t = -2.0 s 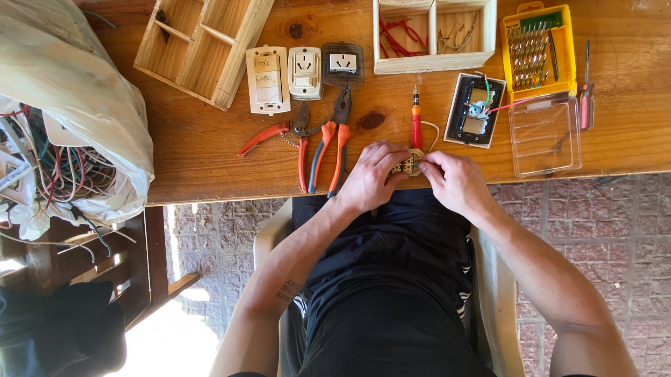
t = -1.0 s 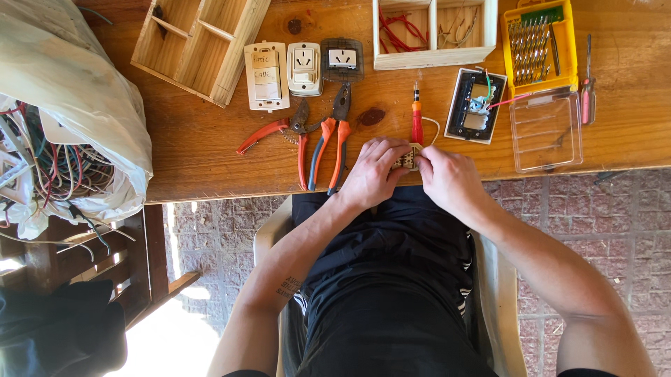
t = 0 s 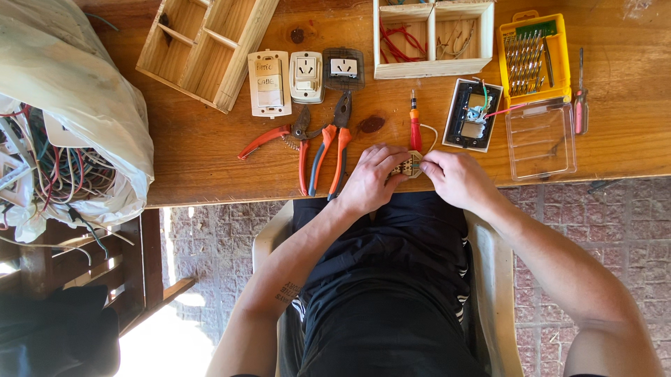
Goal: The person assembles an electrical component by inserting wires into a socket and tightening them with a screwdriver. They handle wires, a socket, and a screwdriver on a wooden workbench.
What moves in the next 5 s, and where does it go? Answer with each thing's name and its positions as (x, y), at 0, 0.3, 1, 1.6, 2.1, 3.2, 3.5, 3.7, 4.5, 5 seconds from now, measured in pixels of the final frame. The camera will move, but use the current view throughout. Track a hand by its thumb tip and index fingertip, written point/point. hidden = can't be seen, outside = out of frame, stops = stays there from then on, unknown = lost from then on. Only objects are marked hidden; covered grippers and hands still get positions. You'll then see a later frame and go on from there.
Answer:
beige socket terminal block: (407, 165) (404, 166) (396, 168) (382, 164) stops
short white wire: (435, 135) (434, 133) (440, 142) (431, 163) (446, 160) (482, 14) (467, 19) (471, 28) (454, 37) (454, 37)
thin bare copper wire: hidden hidden hidden hidden hidden (450, 11) (431, 27) (423, 50) (392, 95) (407, 133)
left hand: (408, 178)/(410, 156) (402, 178)/(405, 157) (400, 162)/(403, 141) (419, 177)/(422, 172) (429, 176)/(430, 165) (448, 4)/outside (425, 32)/(427, 11) (419, 44)/(420, 32) (388, 125)/(386, 93) (415, 175)/(413, 137)
right hand: (425, 165)/(423, 170) (421, 157)/(425, 160) (447, 128)/(453, 129) (439, 146)/(434, 147) (446, 151)/(448, 148) (498, 15)/(496, 4) (474, 19)/(477, 8) (484, 29)/(483, 30) (421, 72)/(415, 67) (403, 161)/(406, 152)

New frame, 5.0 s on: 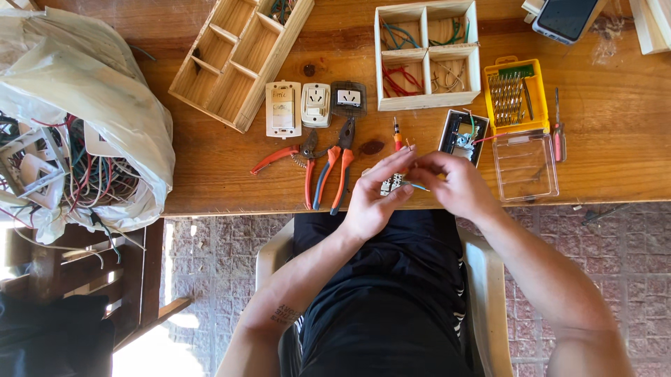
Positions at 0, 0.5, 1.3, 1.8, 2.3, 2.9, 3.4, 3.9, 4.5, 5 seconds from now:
beige socket terminal block: (390, 185) (397, 182) stops
thin bare copper wire: (409, 150) (432, 180) (427, 179) (426, 180) (424, 179) stops
left hand: (415, 187)/(414, 153) (397, 194)/(397, 171) (401, 194)/(399, 174) stops
right hand: (405, 175)/(407, 168) (441, 182)/(436, 176) (436, 180)/(434, 181) (435, 181)/(433, 182) (435, 179)/(433, 179) (432, 181)/(430, 181) (428, 179)/(424, 179) (433, 178)/(429, 178) (420, 182)/(422, 182) (424, 178)/(424, 179)

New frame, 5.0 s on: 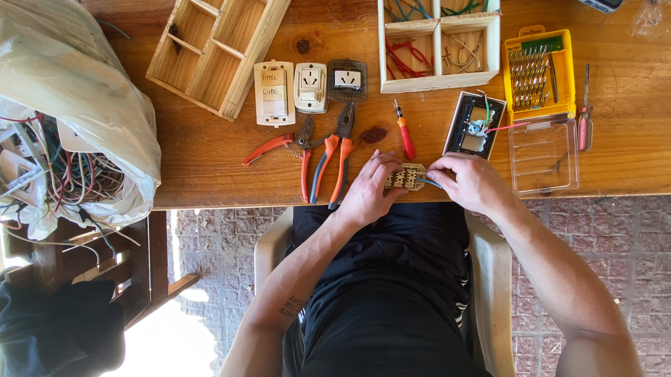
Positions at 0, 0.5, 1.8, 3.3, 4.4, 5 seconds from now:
red and orange screwdriver: (404, 132) (404, 132) (442, 161) (425, 166) (425, 164) (427, 158)
right hand: (429, 172)/(429, 172) (426, 171)/(429, 172) (438, 156)/(441, 151) (421, 149)/(437, 156) (430, 157)/(419, 154) (421, 154)/(439, 148)

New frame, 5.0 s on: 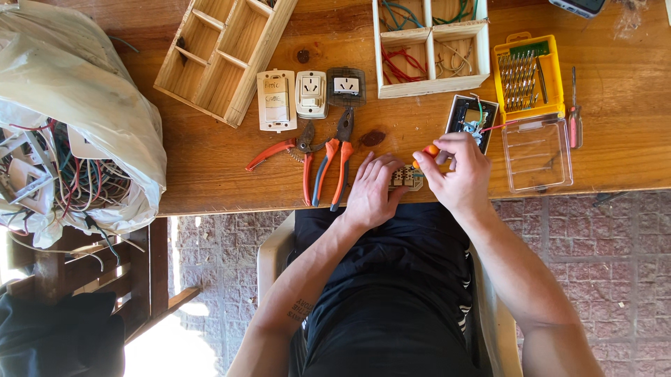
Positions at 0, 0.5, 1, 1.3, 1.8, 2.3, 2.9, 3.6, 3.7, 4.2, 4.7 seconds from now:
beige socket terminal block: (405, 178) (409, 180) (416, 181) (416, 183) (418, 183) (418, 187) (418, 188) (419, 187) (419, 187) (418, 187) (412, 176)
red and orange screwdriver: (426, 155) (424, 155) (422, 160) (423, 160) (431, 160) (434, 168) (431, 169) (431, 166) stops
left hand: (409, 187)/(402, 163) (416, 171)/(407, 169) (416, 171)/(411, 168) (417, 171)/(412, 171) (417, 173)/(415, 169) (421, 176)/(417, 173) (420, 175)/(415, 174) (418, 175)/(415, 173) (418, 175)/(415, 175) (420, 179)/(413, 177) (423, 179)/(413, 166)
right hand: (419, 152)/(437, 145) (409, 154)/(435, 149) (424, 158)/(426, 154) (419, 161)/(424, 153) (418, 158)/(439, 150) (424, 160)/(435, 150) (429, 171)/(430, 162) (432, 167)/(440, 159) (426, 171)/(433, 161) (417, 165)/(429, 157) (426, 162)/(421, 150)

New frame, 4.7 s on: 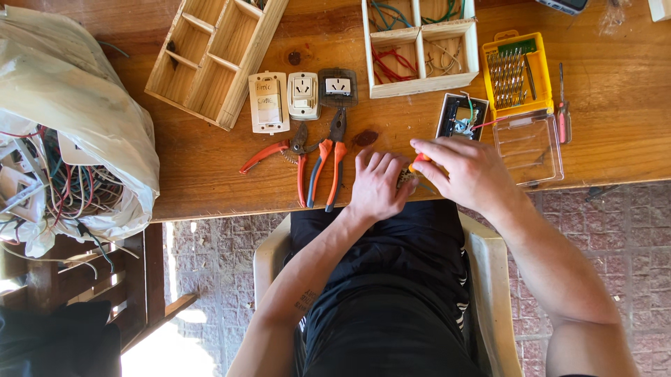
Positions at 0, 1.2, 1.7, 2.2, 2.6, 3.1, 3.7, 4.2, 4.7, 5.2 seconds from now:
red and orange screwdriver: (419, 161) (411, 171) (414, 170) (416, 170) (419, 171) (415, 168) (409, 174) (409, 175) (406, 173) (417, 178)
right hand: (418, 161)/(413, 149) (407, 171)/(427, 179) (401, 170)/(435, 171) (411, 176)/(409, 169) (415, 174)/(415, 166) (414, 173)/(411, 160) (407, 179)/(411, 169) (408, 177)/(425, 183) (405, 177)/(411, 172) (395, 181)/(402, 176)

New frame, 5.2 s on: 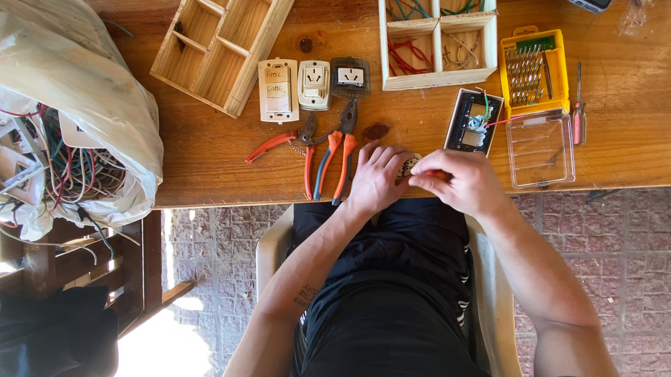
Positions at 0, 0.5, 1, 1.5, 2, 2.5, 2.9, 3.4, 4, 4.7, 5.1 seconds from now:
beige socket terminal block: (407, 165) (408, 166) (407, 166) (407, 167) (400, 172) (384, 176) (382, 177) (382, 177) (383, 179) (384, 178) (388, 170)
red and orange screwdriver: (432, 174) (430, 171) (428, 167) (424, 165) (411, 164) (393, 164) (390, 166) (392, 164) (397, 171) (400, 171) (404, 168)
left hand: (414, 175)/(411, 155) (414, 176)/(412, 156) (414, 177)/(412, 155) (417, 176)/(411, 154) (397, 187)/(391, 155) (380, 193)/(374, 161) (378, 194)/(374, 163) (379, 194)/(375, 163) (380, 196)/(377, 165) (380, 195)/(377, 164) (385, 187)/(384, 152)
right hand: (409, 176)/(416, 171) (411, 170)/(429, 168) (420, 170)/(424, 162) (427, 168)/(414, 153) (419, 163)/(408, 159) (396, 163)/(393, 156) (385, 161)/(390, 159) (387, 162)/(397, 159) (406, 171)/(402, 167) (404, 171)/(411, 162) (411, 170)/(413, 163)

